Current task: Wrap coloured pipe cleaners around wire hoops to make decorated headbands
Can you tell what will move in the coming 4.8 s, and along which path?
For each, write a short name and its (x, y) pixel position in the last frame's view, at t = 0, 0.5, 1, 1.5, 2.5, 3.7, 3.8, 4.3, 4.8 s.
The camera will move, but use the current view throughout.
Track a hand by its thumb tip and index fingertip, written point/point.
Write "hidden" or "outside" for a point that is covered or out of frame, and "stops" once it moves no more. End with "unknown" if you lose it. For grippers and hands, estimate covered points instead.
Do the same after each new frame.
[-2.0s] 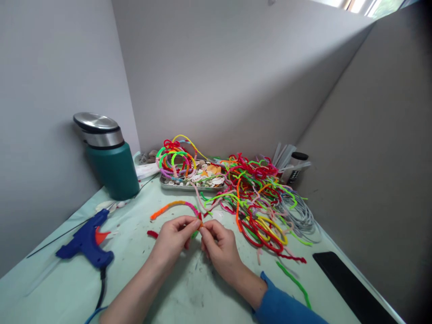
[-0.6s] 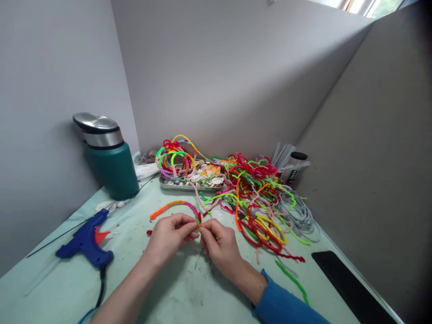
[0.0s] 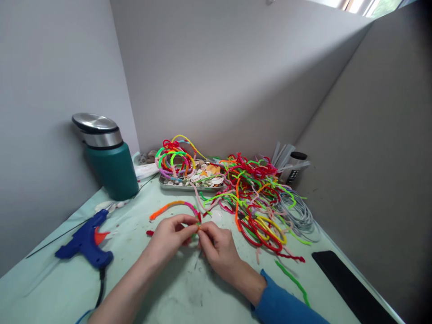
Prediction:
left hand: (200, 226)/(200, 225) (193, 227)/(197, 233) (200, 220)/(198, 224) (198, 229)/(201, 225) (199, 220)/(198, 224) (195, 224)/(195, 228) (197, 222)/(195, 226) (202, 224)/(201, 224) (196, 225)/(198, 231)

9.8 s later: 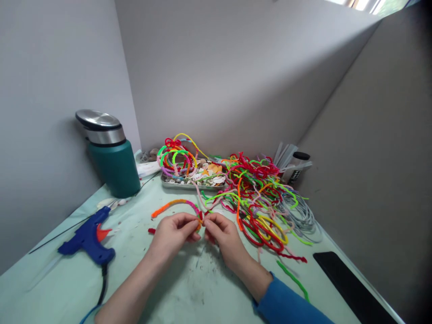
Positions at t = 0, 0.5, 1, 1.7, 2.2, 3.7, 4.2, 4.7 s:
left hand: (203, 221)/(200, 223) (199, 225)/(201, 228) (198, 225)/(204, 228) (200, 216)/(197, 219) (202, 218)/(200, 224) (197, 227)/(200, 233) (199, 226)/(200, 233) (198, 224)/(199, 229)
right hand: (205, 221)/(204, 226) (204, 227)/(203, 228) (204, 227)/(204, 231) (202, 224)/(203, 230) (204, 227)/(203, 231) (201, 230)/(201, 233) (204, 227)/(204, 232) (204, 227)/(201, 231)

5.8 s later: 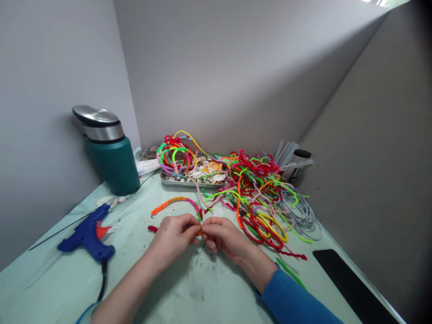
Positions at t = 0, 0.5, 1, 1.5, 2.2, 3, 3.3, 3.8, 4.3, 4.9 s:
left hand: (199, 227)/(202, 234) (199, 224)/(200, 231) (200, 219)/(197, 224) (202, 220)/(199, 226) (200, 227)/(201, 234) (196, 224)/(198, 230) (196, 226)/(200, 234) (202, 224)/(200, 229) stops

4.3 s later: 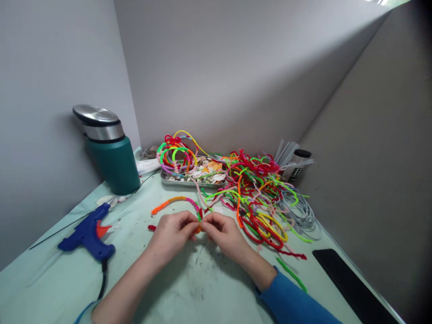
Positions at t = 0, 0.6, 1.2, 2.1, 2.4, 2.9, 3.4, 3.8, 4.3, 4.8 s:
right hand: (203, 225)/(202, 230) (199, 226)/(201, 229) (199, 224)/(203, 226) (198, 229)/(202, 232) (198, 232)/(200, 234) (198, 229)/(200, 232) (202, 223)/(203, 228) stops

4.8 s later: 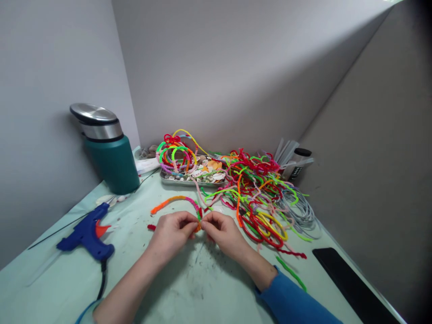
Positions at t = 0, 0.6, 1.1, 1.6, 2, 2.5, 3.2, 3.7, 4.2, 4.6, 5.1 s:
short orange and green pipe cleaner piece: (199, 226) (202, 236) (200, 233) (203, 233) (199, 229) (197, 224) (198, 226) (199, 223) stops
left hand: (198, 223)/(199, 227) (201, 232)/(203, 235) (196, 230)/(200, 236) (197, 230)/(202, 236) (198, 225)/(199, 228) (200, 220)/(195, 221) (202, 217)/(196, 223) (203, 218)/(197, 224) (202, 220)/(196, 225) stops
right hand: (201, 223)/(202, 227) (205, 234)/(207, 237) (203, 234)/(204, 238) (206, 235)/(207, 236) (201, 228)/(205, 232) (199, 226)/(201, 230) (201, 225)/(202, 229) (202, 225)/(200, 230) (202, 227)/(199, 231) (202, 222)/(201, 226) (202, 219)/(202, 225)

